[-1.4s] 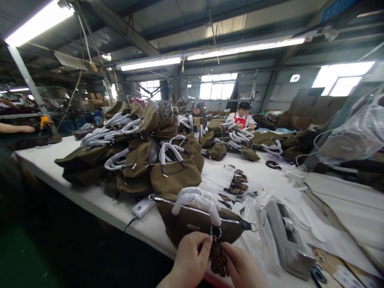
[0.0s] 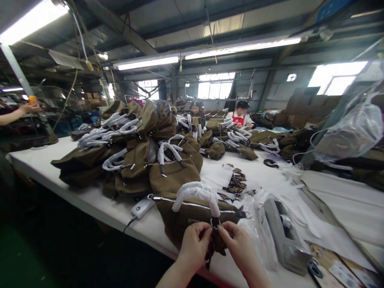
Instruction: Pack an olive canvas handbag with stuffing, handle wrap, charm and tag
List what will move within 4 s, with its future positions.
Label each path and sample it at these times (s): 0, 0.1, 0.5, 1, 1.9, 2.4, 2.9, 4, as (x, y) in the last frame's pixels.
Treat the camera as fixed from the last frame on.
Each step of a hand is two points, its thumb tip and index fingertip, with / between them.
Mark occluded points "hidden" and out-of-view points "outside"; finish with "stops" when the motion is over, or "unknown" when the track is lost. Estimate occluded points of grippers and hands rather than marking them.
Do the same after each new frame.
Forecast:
olive canvas handbag with wrapped handles: (197, 218) (196, 217) (195, 216) (196, 215) (194, 216) (195, 217) (202, 224) (201, 227)
leopard-print bear charm: (214, 244) (214, 243) (217, 246) (215, 251) (216, 249) (228, 254) stops
left hand: (210, 228)/(214, 235) (213, 230)/(215, 233) (212, 228)/(215, 229) (208, 230)/(214, 228) (210, 228)/(212, 221) (212, 209)/(215, 214) (226, 222)/(223, 230) (228, 230)/(226, 235)
right hand: (218, 225)/(219, 237) (218, 225)/(220, 234) (222, 222)/(218, 220) (219, 221)/(216, 228) (216, 218)/(215, 226) (235, 217)/(231, 222) (231, 226)/(231, 237) (227, 232)/(232, 249)

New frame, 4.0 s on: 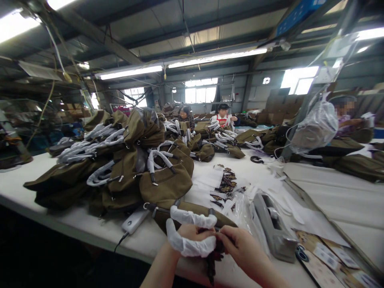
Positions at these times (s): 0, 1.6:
left hand: (218, 231)/(217, 236) (214, 234)/(209, 230)
right hand: (218, 233)/(224, 249) (213, 226)/(223, 246)

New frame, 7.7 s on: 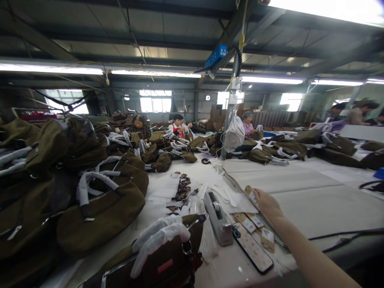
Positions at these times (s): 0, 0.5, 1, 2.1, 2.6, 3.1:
olive canvas handbag with wrapped handles: (157, 260) (157, 260) (157, 260) (152, 270) (158, 261) (153, 263)
brown paper hang tag: (253, 197) (227, 252) outside outside outside outside
right hand: (254, 191)/(251, 193) (232, 247)/(224, 237) (187, 283)/(181, 281) unknown

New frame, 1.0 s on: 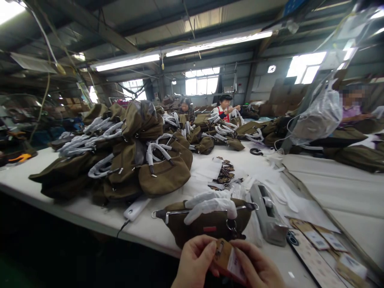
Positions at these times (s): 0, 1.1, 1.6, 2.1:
brown paper hang tag: (231, 262) (175, 259) (179, 248) (181, 238)
left hand: (216, 242)/(219, 247) (162, 224)/(165, 230) (177, 209)/(179, 215) (174, 212)/(177, 221)

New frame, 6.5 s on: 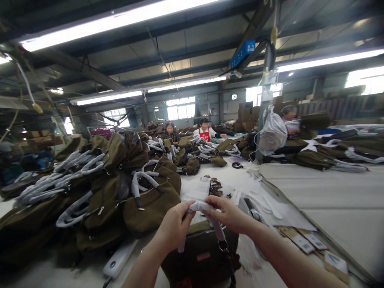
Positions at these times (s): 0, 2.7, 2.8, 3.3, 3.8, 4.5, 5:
olive canvas handbag with wrapped handles: (202, 254) (209, 241) (201, 246) (199, 251) (200, 250) (185, 245) hidden
white handle wrap strip: hidden (273, 184) (245, 195) (191, 238) (199, 235) (194, 217) (189, 222)
left hand: (195, 212)/(199, 203) (190, 215)/(190, 228) (191, 214)/(192, 217) (189, 212)/(191, 217) (194, 211)/(199, 222) (192, 213)/(193, 232) unknown
right hand: (206, 212)/(206, 212) (277, 189)/(274, 195) (251, 212)/(253, 220) (187, 238)/(187, 246) (206, 260)/(197, 246) (195, 217)/(196, 211) (194, 226)/(197, 229)

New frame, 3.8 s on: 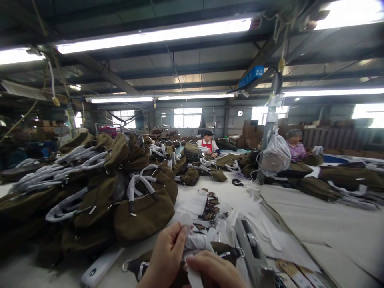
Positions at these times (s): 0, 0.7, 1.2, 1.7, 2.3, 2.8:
olive canvas handbag with wrapped handles: (189, 270) (174, 262) hidden hidden outside outside
white handle wrap strip: (190, 252) (187, 231) (182, 237) (186, 256) (193, 238) (190, 242)
left hand: (188, 225)/(191, 238) (186, 227)/(184, 248) unknown
right hand: (194, 282)/(186, 265) (188, 232)/(190, 225) (186, 242)/(189, 245) (191, 244)/(192, 254) (198, 228)/(200, 240) (209, 286)/(200, 253)

